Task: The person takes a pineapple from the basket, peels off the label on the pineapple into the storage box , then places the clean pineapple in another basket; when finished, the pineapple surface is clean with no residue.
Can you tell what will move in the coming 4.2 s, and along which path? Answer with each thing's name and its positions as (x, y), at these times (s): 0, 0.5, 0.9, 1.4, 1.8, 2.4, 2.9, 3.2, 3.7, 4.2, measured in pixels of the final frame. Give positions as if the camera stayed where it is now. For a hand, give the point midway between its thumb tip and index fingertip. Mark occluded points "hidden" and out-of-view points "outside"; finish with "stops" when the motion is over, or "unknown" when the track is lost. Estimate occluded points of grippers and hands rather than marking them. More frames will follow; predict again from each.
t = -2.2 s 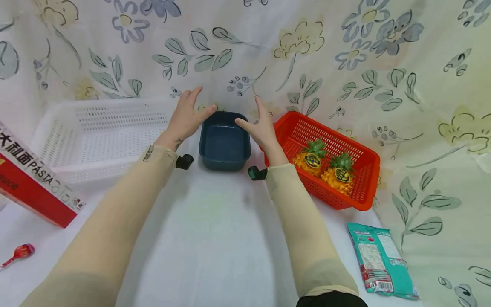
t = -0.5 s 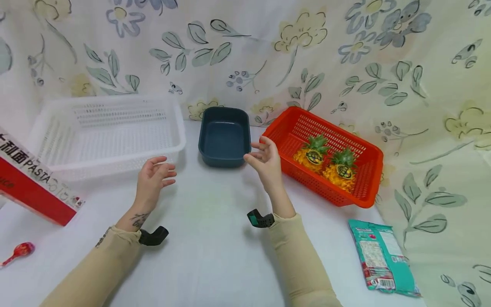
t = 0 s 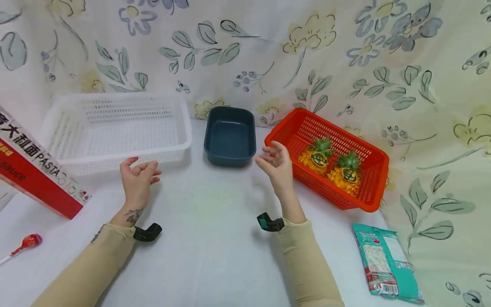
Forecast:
left hand: (144, 159) (134, 155) stops
right hand: (264, 150) (275, 149) (295, 130) (320, 112) (315, 123) (310, 143) (308, 154) (311, 155) (309, 156) (307, 148)

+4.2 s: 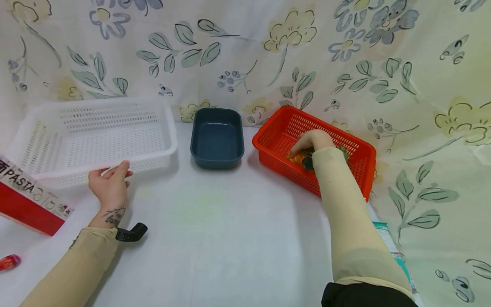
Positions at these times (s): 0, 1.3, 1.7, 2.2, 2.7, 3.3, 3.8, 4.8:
small pineapple: (302, 156) (303, 154) (303, 152) (305, 146) (290, 134) (249, 150) (227, 178) (213, 225)
right hand: (294, 145) (294, 143) (294, 141) (295, 132) (276, 120) (234, 141) (211, 177) (198, 234)

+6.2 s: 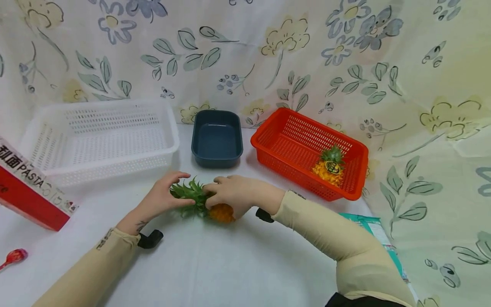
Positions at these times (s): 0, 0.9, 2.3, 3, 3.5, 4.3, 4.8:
small pineapple: (212, 205) (215, 201) (210, 181) stops
black and gold oval label: hidden (228, 194) (221, 170) (221, 170) (221, 170) (224, 170) (229, 164)
left hand: (192, 189) (191, 194) (186, 175) stops
right hand: (219, 216) (230, 198) (224, 174) (216, 162) (216, 164) (225, 166) (234, 164)

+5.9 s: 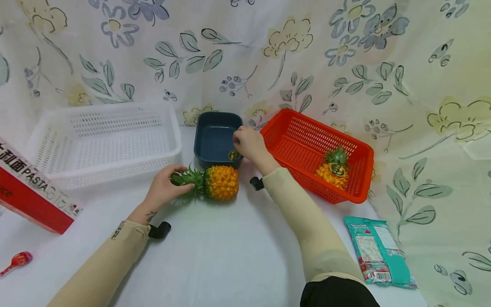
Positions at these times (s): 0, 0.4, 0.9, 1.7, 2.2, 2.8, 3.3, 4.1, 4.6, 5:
small pineapple: (213, 183) (213, 183) (212, 183) (213, 183) (213, 183) (213, 183) (214, 183) (210, 191) (198, 199) (198, 197)
left hand: (188, 178) (188, 178) (188, 178) (189, 177) (196, 171) (234, 175) (236, 184) (224, 201) (206, 215) (216, 192)
right hand: (233, 142) (240, 133) (261, 154) (281, 162) stops

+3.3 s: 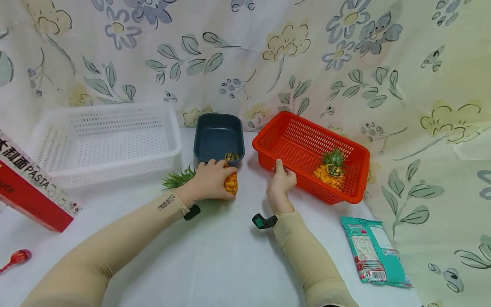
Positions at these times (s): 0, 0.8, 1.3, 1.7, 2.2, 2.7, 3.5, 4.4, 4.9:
small pineapple: (213, 182) (209, 190) (197, 198) (197, 196) (197, 195) (197, 195) (190, 198) (170, 120) (149, 121)
left hand: (235, 184) (223, 201) (206, 213) (215, 191) (204, 183) (205, 193) (198, 199) (179, 119) (158, 117)

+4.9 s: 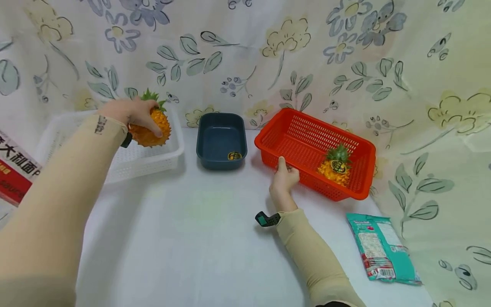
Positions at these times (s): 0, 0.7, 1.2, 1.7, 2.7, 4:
small pineapple: (150, 123) (152, 143) stops
left hand: (159, 118) (165, 136) (177, 108) (173, 122) (133, 170) (125, 166)
right hand: (283, 158) (283, 158) (283, 157) (283, 158) (283, 159) (254, 159)

